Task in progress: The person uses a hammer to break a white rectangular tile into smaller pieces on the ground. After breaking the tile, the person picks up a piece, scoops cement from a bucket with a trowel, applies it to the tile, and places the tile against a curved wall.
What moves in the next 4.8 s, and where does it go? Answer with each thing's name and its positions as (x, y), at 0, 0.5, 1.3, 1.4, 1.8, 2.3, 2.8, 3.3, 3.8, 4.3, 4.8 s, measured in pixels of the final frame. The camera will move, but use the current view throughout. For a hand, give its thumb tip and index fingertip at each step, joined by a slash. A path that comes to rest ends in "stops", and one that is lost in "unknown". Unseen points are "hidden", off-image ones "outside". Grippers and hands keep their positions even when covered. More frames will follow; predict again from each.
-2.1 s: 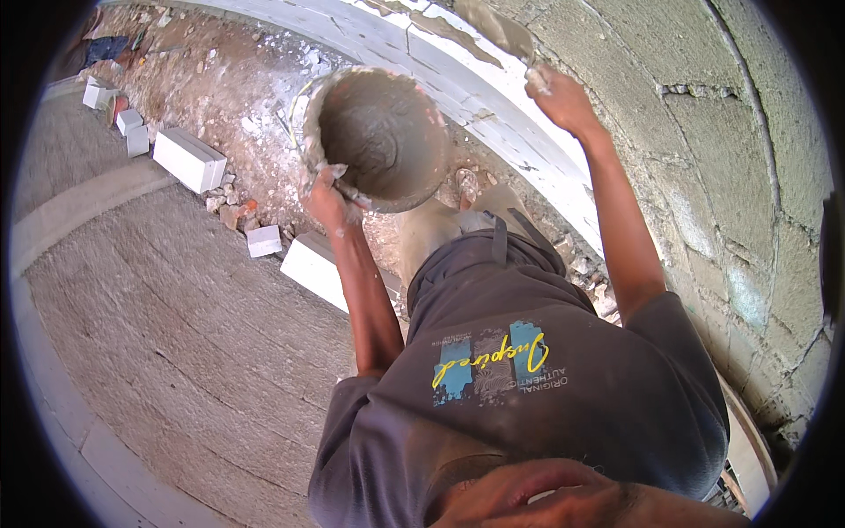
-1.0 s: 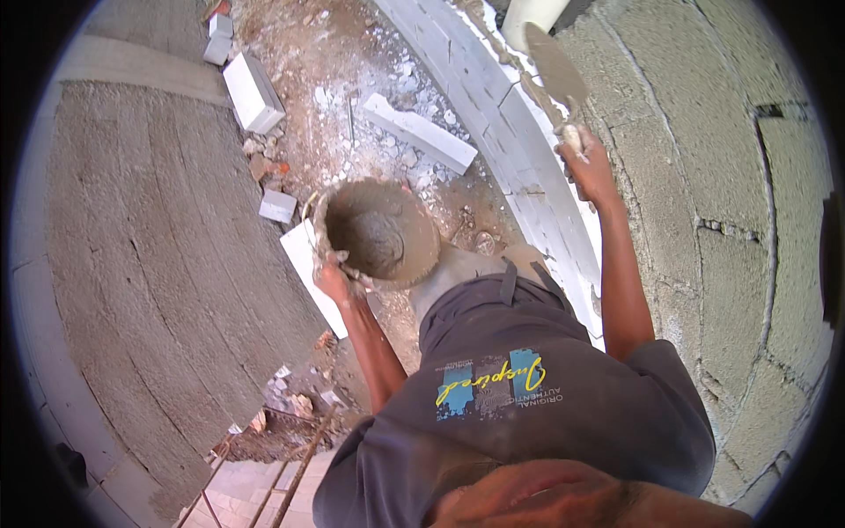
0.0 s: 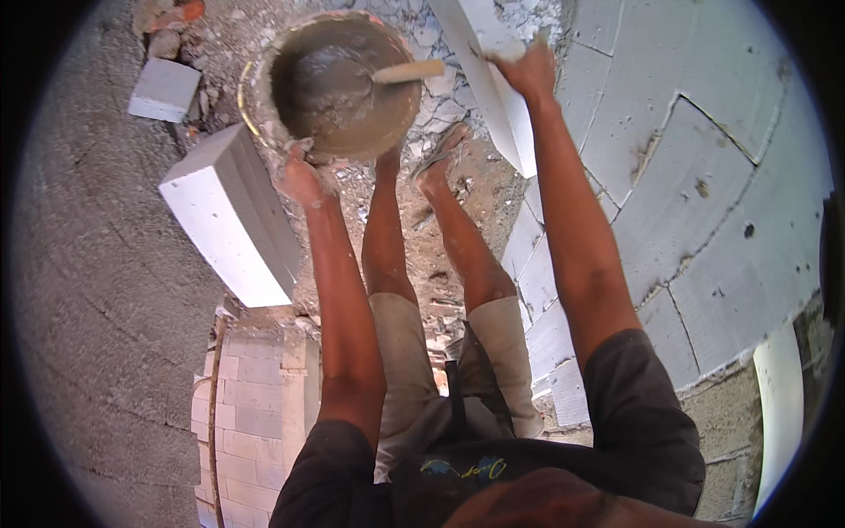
mortar bucket: (339, 87) (312, 129) (304, 131) (305, 131) (342, 116) stops
white chipped block: (491, 73) (516, 73) (607, 95) (611, 99) (624, 120) (607, 167) (561, 145) (550, 136) (580, 114) (590, 97) (546, 96)
left hand: (301, 145)/(292, 138) (294, 176)/(297, 172) (293, 180)/(294, 180) (287, 178)/(286, 180) (454, 36)/(435, 7) (677, 126)/(663, 114) (653, 87)/(641, 93) (662, 95)/(638, 116) (641, 39)/(617, 30) (644, 25)/(646, 30) (619, 35)/(625, 25)
right hand: (487, 58)/(533, 38) (485, 52)/(528, 32) (558, 124)/(580, 112) (559, 124)/(580, 112) (552, 114)/(575, 100) (551, 165)/(567, 154) (543, 186)/(563, 172) (548, 181)/(568, 165) (553, 160)/(573, 149) (567, 132)/(582, 124) (527, 145)/(540, 128)

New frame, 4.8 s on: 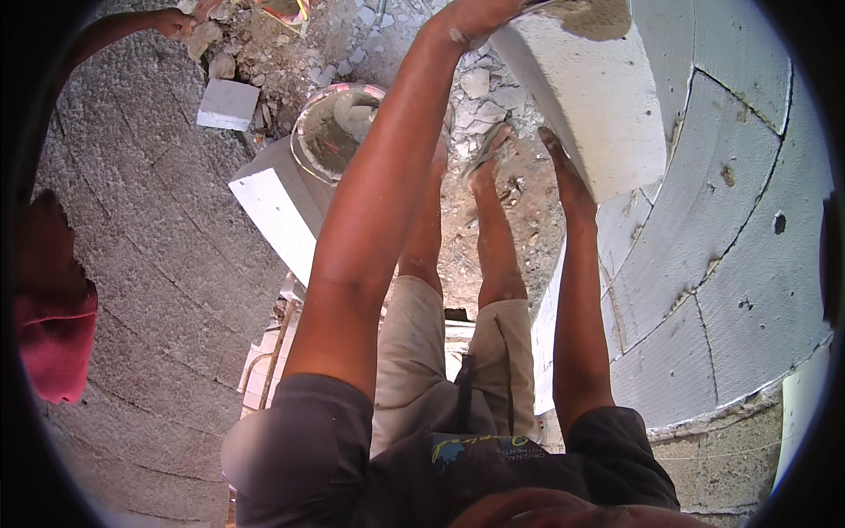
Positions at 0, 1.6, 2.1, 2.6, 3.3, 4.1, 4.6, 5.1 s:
wooden-handled trowel: (359, 115) (360, 119) (366, 152) (357, 159) (686, 119) (683, 160) (647, 192) (662, 159)
white chipped block: (588, 92) (561, 82) (592, 87) (584, 75) (574, 61) (561, 67) stops
left hand: (580, 10)/outside (620, 0)/outside outside unknown
right hand: (540, 142)/(559, 124) (389, 129)/(393, 106) (379, 184)/(390, 174) (422, 193)/(417, 180) (663, 249)/(695, 204) (660, 273)/(663, 245) (649, 275)/(641, 263) (684, 248)/(682, 232)

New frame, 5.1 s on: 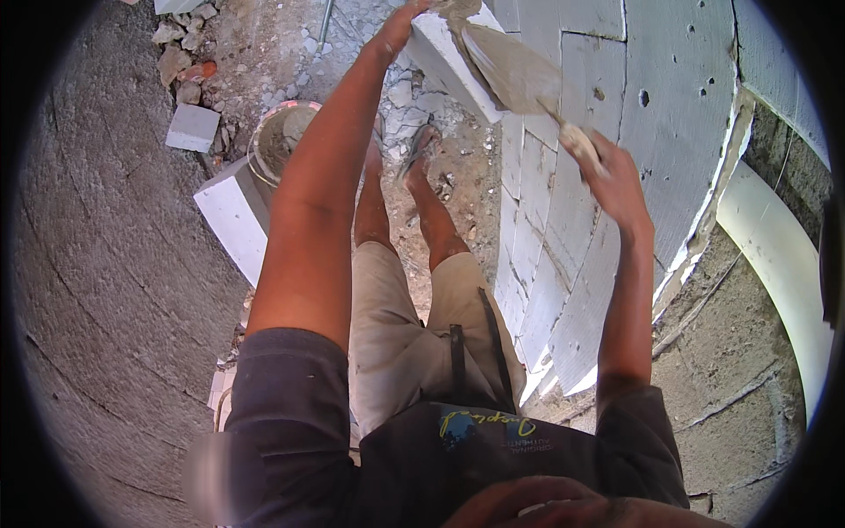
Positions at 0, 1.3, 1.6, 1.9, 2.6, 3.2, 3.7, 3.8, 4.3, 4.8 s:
wooden-handled trowel: (531, 87) (423, 206) (362, 163) (310, 129) stops
white chipped block: (456, 59) (494, 59) (487, 66) (477, 86) (423, 65) (720, 357) (737, 336) (733, 326) (715, 285) (729, 264)
left hand: (429, 5)/(446, 4) (460, 12)/outside (435, 21)/(443, 14) (412, 42)/(432, 17) (362, 104)/(385, 42) (644, 373)/(661, 296) (697, 322)/(683, 249) (696, 317)/(683, 248) (677, 271)/(661, 226) (694, 270)/(678, 212)
right hand: (570, 144)/(574, 144) (402, 185)/(403, 179) (411, 146)/(445, 136) (452, 130)/(474, 114) (476, 228)/(544, 159) (615, 493)/(703, 448) (672, 438)/(735, 411) (672, 426)/(737, 401) (671, 376)/(735, 345) (683, 352)/(744, 322)

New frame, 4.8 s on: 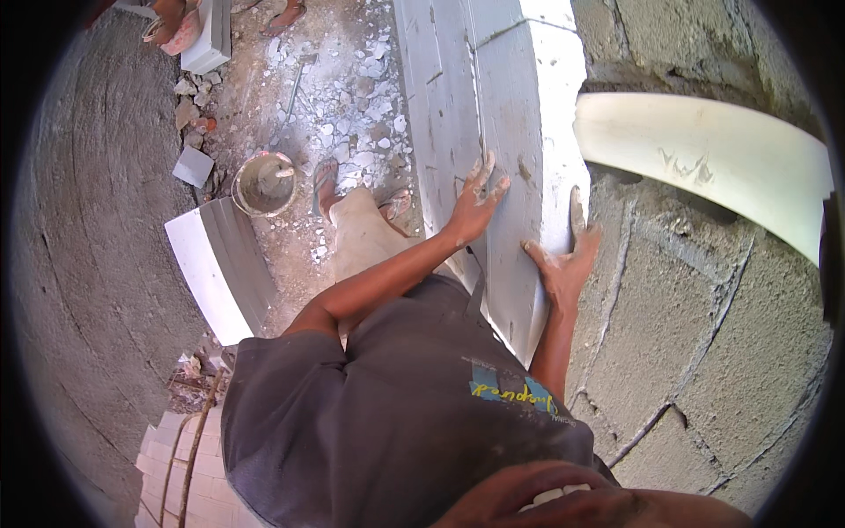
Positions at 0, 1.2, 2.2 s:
white chipped block: (535, 165) (530, 214) (504, 201)
left hand: (507, 182)/(489, 155) (541, 33)/(519, 15) (556, 31)/(552, 1)
right hand: (527, 248)/(577, 202) (521, 258)/(581, 234) (555, 274)/(577, 273)

